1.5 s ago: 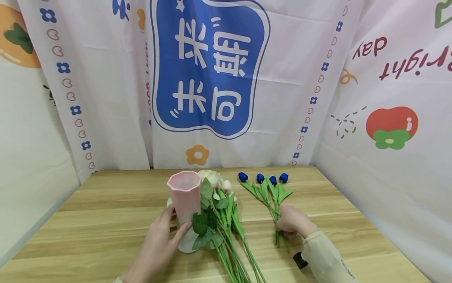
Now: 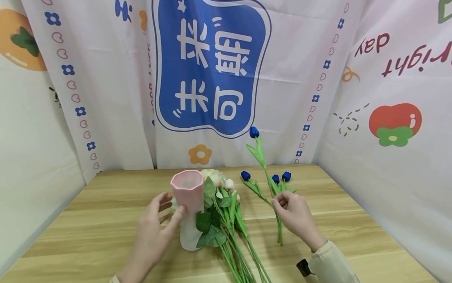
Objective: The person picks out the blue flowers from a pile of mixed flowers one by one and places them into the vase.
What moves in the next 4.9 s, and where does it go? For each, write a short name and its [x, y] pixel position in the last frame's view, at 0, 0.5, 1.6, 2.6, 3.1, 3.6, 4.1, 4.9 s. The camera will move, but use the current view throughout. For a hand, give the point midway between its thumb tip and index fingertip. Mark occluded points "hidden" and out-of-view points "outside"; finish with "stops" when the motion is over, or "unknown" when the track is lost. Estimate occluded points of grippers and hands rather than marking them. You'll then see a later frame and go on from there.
blue tulip: [265, 167] [256, 160] [227, 173] [206, 196] [200, 204] [194, 205] [157, 178] [125, 151]
left hand: [171, 199] [165, 194] [214, 213] [218, 219] [220, 224] [216, 219] [187, 194] [152, 166]
right hand: [267, 202] [258, 200] [241, 218] [232, 231] [230, 234] [232, 232] [259, 211] [259, 213]

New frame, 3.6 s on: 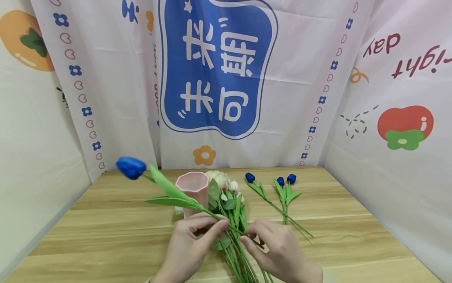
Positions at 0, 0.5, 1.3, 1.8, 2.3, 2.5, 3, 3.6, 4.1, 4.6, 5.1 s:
blue tulip: [199, 208] [162, 180] [131, 152] [117, 150] [127, 152] [136, 153] [160, 151] [178, 153] [186, 158] [185, 159] [192, 180]
left hand: [221, 222] [193, 196] [157, 167] [147, 163] [155, 168] [160, 171] [174, 176] [182, 182] [185, 184] [181, 183] [187, 181]
right hand: [238, 236] [265, 215] [265, 217] [264, 218] stops

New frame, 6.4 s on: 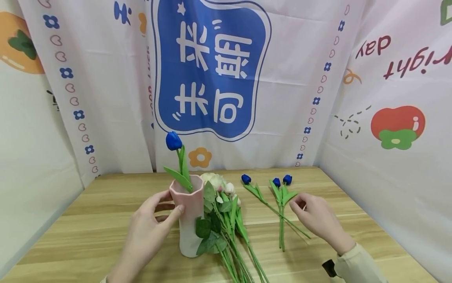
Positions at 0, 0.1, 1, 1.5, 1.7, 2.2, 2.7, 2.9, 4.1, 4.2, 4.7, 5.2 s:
blue tulip: [263, 200] [263, 200] [263, 200] [263, 200] [263, 200] [263, 200] [262, 201] [262, 200] [261, 178] [260, 175] [258, 170] [240, 182]
right hand: [284, 204] [284, 205] [280, 215] [281, 215] [281, 215] [281, 216] [282, 215] [283, 215] [273, 208] [271, 206] [265, 204] [255, 215]

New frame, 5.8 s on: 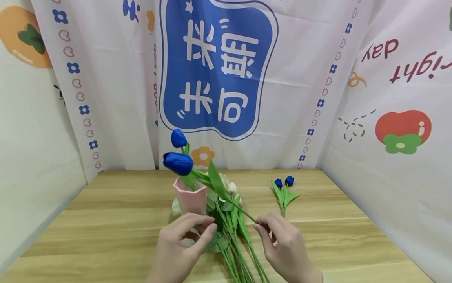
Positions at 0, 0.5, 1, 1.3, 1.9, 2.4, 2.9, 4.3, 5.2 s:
blue tulip: [230, 200] [220, 213] [210, 227] [206, 227] [206, 227] [186, 202] [156, 186] [105, 142] [152, 146]
left hand: [209, 225] [221, 233] [224, 236] [223, 237] [223, 238] [211, 227] [183, 206] [138, 159] [171, 174]

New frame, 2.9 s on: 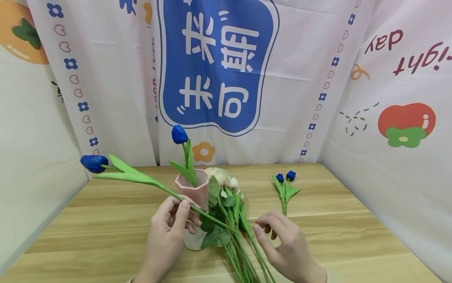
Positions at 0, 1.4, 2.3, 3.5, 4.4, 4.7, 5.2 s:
blue tulip: [157, 184] [105, 140] [153, 144] [186, 160] [184, 180] stops
left hand: [185, 203] [139, 157] [173, 171] [185, 180] [180, 182] [176, 185] [180, 194]
right hand: [248, 226] [257, 223] [255, 226] stops

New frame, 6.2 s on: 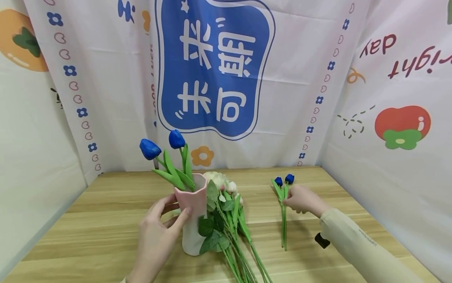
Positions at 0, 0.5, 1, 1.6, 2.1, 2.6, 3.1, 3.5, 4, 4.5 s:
blue tulip: [283, 205] [283, 205] [283, 205] [282, 205] [282, 204] [282, 205] [274, 202] [274, 191] [275, 191] [267, 190]
right hand: [281, 204] [278, 204] [274, 204] [273, 205] [271, 206] [271, 206] [269, 205] [270, 199] [267, 198] [260, 200]

